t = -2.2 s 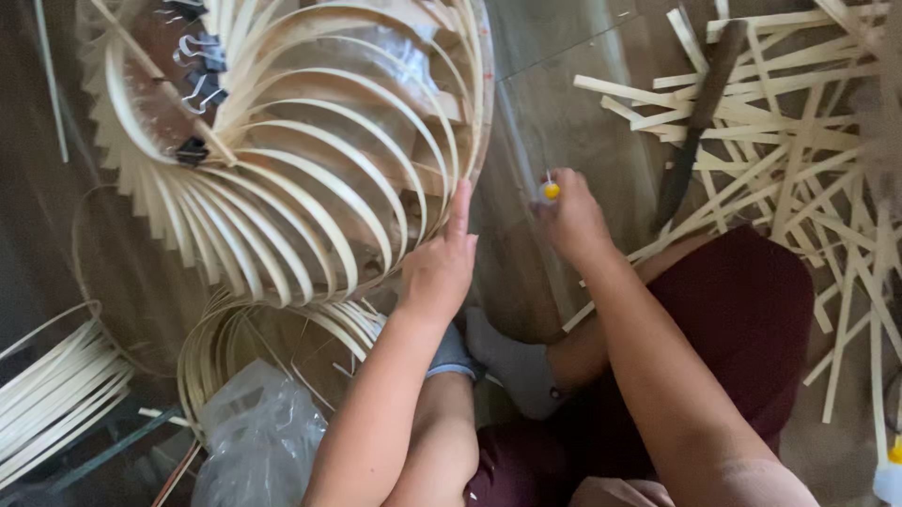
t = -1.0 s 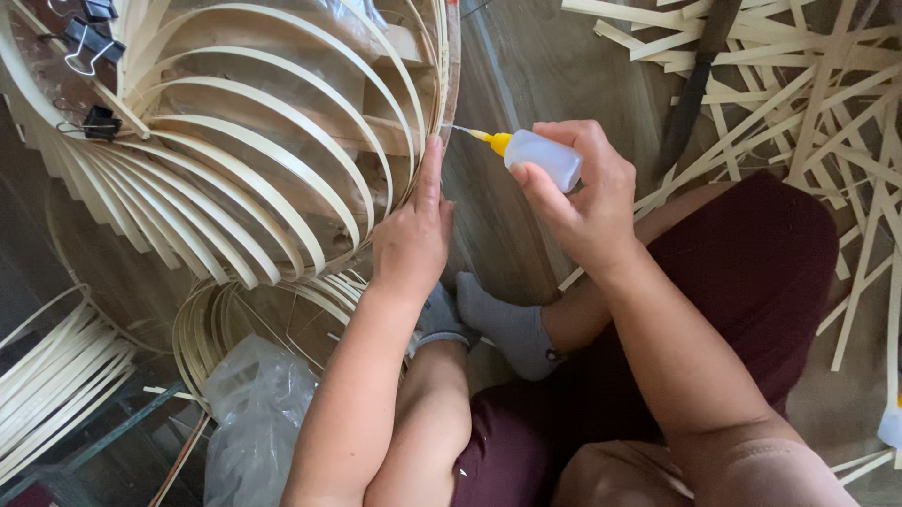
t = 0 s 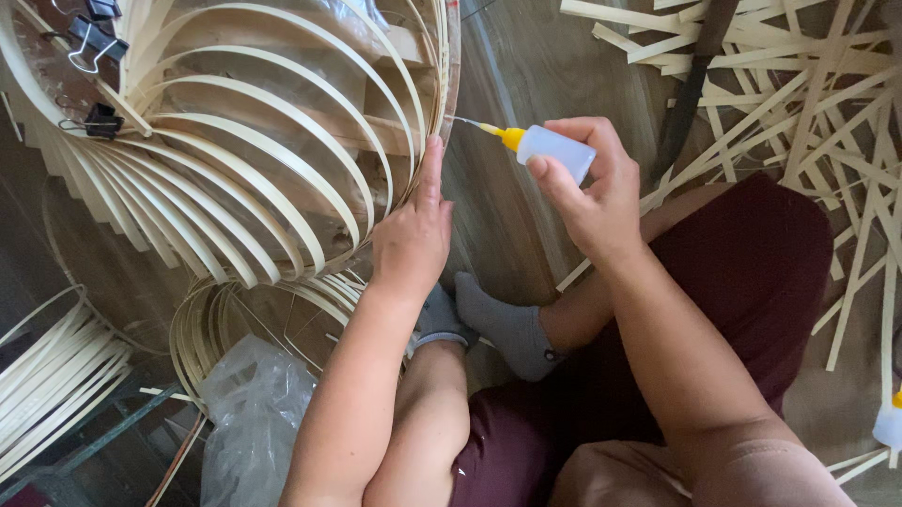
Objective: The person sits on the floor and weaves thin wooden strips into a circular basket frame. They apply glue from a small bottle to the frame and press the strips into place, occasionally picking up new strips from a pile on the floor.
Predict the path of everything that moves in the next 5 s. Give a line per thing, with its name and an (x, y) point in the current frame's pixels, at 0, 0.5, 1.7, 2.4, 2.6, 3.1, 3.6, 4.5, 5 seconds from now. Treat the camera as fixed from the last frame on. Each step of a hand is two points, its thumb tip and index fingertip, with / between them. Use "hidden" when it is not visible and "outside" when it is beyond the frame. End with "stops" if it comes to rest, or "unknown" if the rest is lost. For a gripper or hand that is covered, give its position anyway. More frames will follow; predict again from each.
small glue bottle with yellow nozzle: (552, 152) (544, 154) (560, 141) hidden hidden hidden (574, 144) stops
round wooden-strip basket frame: (225, 110) (225, 110) (225, 110) (215, 138) (216, 126) (220, 113) (225, 106) (222, 101) (218, 95)
left hand: (446, 206)/(421, 140) (447, 208)/(422, 139) (453, 210)/(423, 143) (422, 234)/(385, 191) (439, 221)/(410, 168) (441, 246)/(398, 189) (436, 221)/(411, 170) (442, 236)/(407, 181) (440, 231)/(409, 176)
right hand: (536, 159)/(551, 131) (523, 163)/(544, 131) (563, 155)/(569, 122) (461, 156)/(472, 152) (442, 120)/(462, 113) (448, 102)/(468, 93) (453, 93)/(466, 95) (458, 94)/(464, 72) (457, 88)/(457, 74)

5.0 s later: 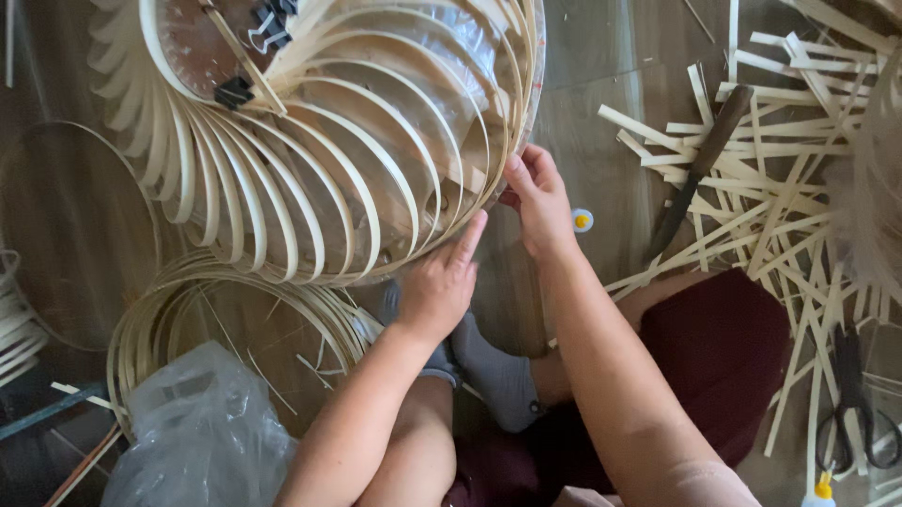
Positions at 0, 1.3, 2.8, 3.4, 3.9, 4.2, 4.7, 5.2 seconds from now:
round wooden-strip basket frame: (313, 107) (419, 98) stops
left hand: (474, 265)/(478, 212) (489, 238)/(488, 178) (493, 236)/(492, 170) (490, 241)/(493, 180) (447, 286)/(470, 248) (446, 283)/(467, 245) (450, 284)/(473, 250) (443, 282)/(464, 248)
right hand: (514, 158)/(509, 148) (613, 206)/(643, 165) (566, 213)/(579, 186) (509, 212)/(487, 202) (467, 274)/(453, 267) (712, 308)/(700, 297) (772, 312)/(778, 313) (793, 269)/(804, 258)

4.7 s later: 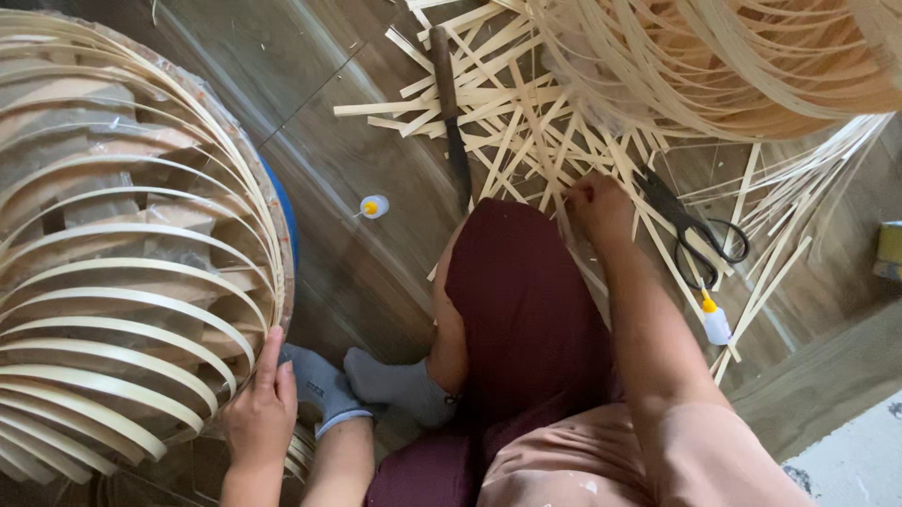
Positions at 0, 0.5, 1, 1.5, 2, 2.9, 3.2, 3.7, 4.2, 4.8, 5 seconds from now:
round wooden-strip basket frame: (110, 253) (110, 253) (110, 253) (110, 253) (110, 253) (110, 253) (115, 359) (79, 369) (61, 374) (51, 359) (46, 357)
long thin wooden strip: hidden hidden hidden outside (385, 142) (425, 163) (434, 168) stops
left hand: (285, 365)/(273, 330) (283, 366)/(270, 331) (282, 375)/(264, 340) (282, 395)/(273, 360) (258, 389)/(244, 359) (288, 446)/(277, 424) (211, 468)/(200, 448) (310, 394)/(278, 361) (272, 362)/(239, 322) (284, 378)/(236, 353) (276, 381)/(238, 353)
right hand: (573, 195)/(580, 191) (556, 156)/(559, 142) (511, 121)/(512, 112) outside (316, 242)/(278, 240) (346, 217)/(322, 200) (307, 374)/(260, 319) (245, 280)/(246, 214) (254, 287)/(255, 250) (258, 290)/(258, 256) (256, 314)/(254, 271)

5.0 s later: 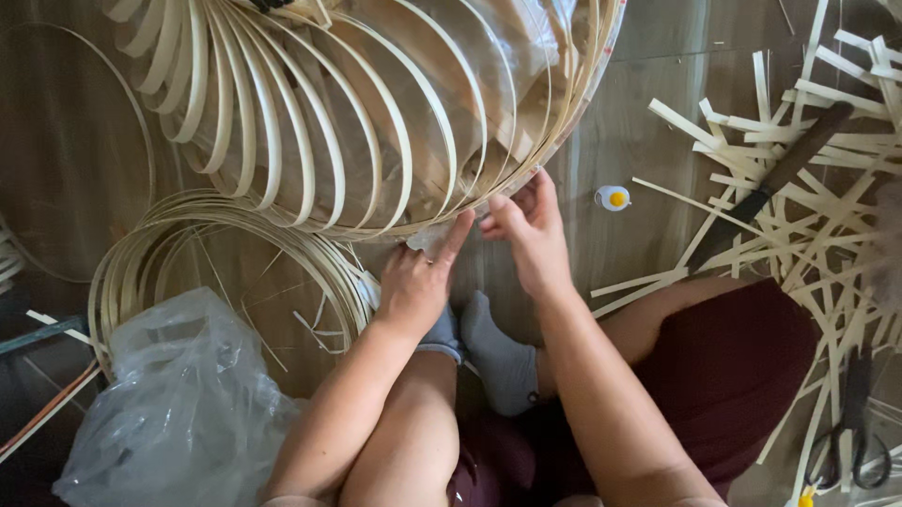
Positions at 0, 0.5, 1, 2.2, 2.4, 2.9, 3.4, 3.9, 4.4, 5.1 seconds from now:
round wooden-strip basket frame: (366, 77) (380, 70) (414, 67) (455, 44) (465, 45) (454, 47) (458, 46) (441, 51) (449, 67) (437, 75)
left hand: (444, 259)/(467, 215) (437, 256)/(466, 212) (427, 247)/(445, 212) (430, 254)/(437, 222) (432, 254)/(446, 218) (424, 247)/(430, 218) (415, 246)/(405, 219) (406, 248)/(385, 216) (390, 244)/(370, 214) (388, 243)/(354, 215)
right hand: (503, 198)/(520, 162) (505, 192)/(522, 161) (489, 200)/(499, 186) (474, 248)/(458, 223) (482, 238)/(461, 216) (481, 234)/(449, 218) (457, 251)/(430, 221) (441, 253)/(412, 223) (422, 254)/(388, 222) (403, 266)/(355, 240)

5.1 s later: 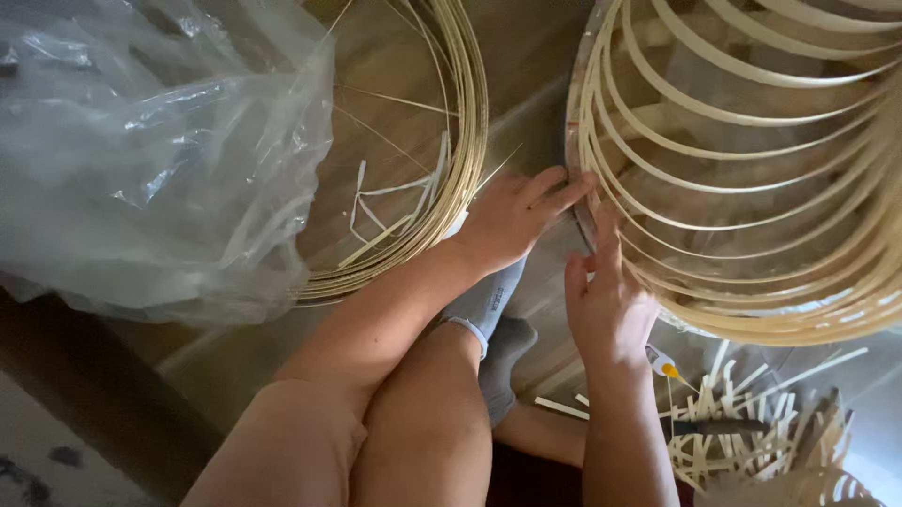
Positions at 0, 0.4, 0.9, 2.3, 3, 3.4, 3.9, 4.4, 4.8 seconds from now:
small glue bottle with yellow nozzle: (660, 363) (660, 363) (660, 363) (660, 363) (844, 370) (838, 374) (837, 370) (845, 373) (844, 372)
round wooden-strip basket frame: (754, 166) (760, 173) (756, 187) outside outside outside outside outside outside
left hand: (550, 214)/(591, 176) (537, 206)/(586, 172) (536, 187)/(588, 144) (597, 209)/(584, 189) (606, 200)/(579, 186) (595, 199)/(568, 192) (599, 197)/(571, 194) (608, 206)/(572, 191) (612, 210)/(574, 190)
right hand: (580, 253)/(611, 205) (581, 252)/(609, 193) (556, 233)/(612, 172) (677, 367)/(725, 347) (866, 374)/(870, 369) (863, 373)/(872, 376) (859, 368)/(872, 376) (867, 372)/(880, 378) (863, 369)/(880, 377)

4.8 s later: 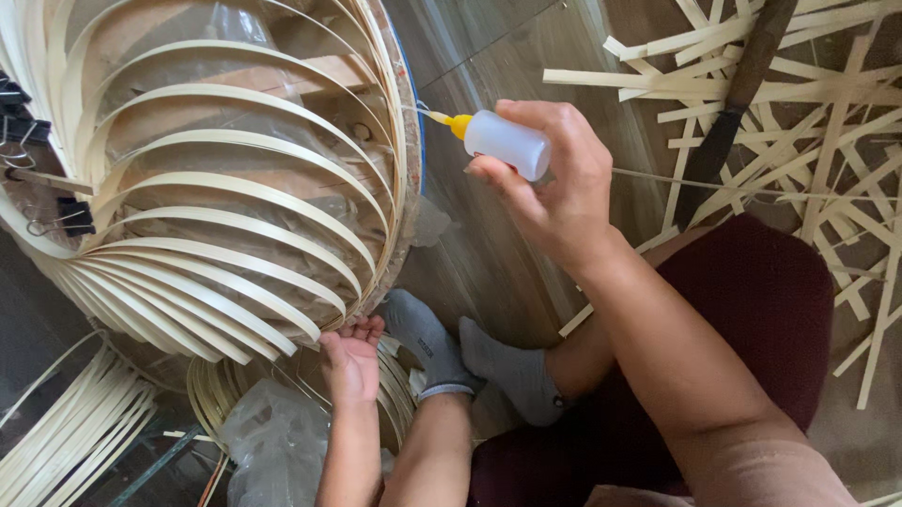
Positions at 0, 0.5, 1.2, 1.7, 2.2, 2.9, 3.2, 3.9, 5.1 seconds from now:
small glue bottle with yellow nozzle: (505, 144) (500, 148) (507, 171) (525, 185) (527, 148) (537, 153) (532, 170) (532, 174) (513, 226)
round wooden-strip basket frame: (183, 162) (192, 163) (198, 178) (188, 204) (220, 208) stops
left hand: (323, 343)/(343, 310) (319, 341)/(342, 309) (320, 342)/(340, 309) (315, 347)/(323, 320) (407, 338)/(410, 316) stops
right hand: (471, 164)/(509, 109) (465, 168)/(505, 111) (476, 185)/(508, 137) (502, 201)/(525, 153) (499, 163)/(540, 119) (505, 167)/(548, 125) (502, 178)/(541, 141) (502, 187)/(541, 147) (484, 241)/(511, 202)

